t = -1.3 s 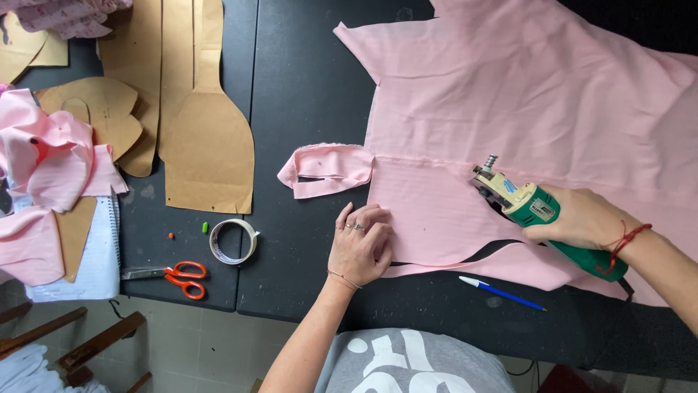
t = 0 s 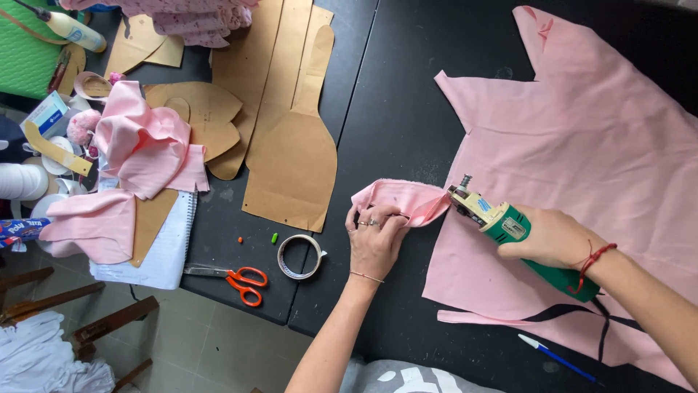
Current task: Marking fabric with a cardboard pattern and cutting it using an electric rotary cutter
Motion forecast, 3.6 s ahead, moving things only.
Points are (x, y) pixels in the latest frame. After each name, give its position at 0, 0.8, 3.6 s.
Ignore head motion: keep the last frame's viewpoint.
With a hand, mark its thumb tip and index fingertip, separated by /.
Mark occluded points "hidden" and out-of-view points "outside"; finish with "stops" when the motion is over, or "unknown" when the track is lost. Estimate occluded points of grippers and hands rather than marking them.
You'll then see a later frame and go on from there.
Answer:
green electric rotary cutter: (513, 231) (505, 262) hidden
small pink fabric piece: (404, 201) (343, 291) (100, 251)
left hand: (407, 222)/(403, 222) (311, 315)/(315, 315) (170, 262)/(171, 251)
right hand: (503, 252)/(498, 227) (488, 277)/(492, 257) unknown

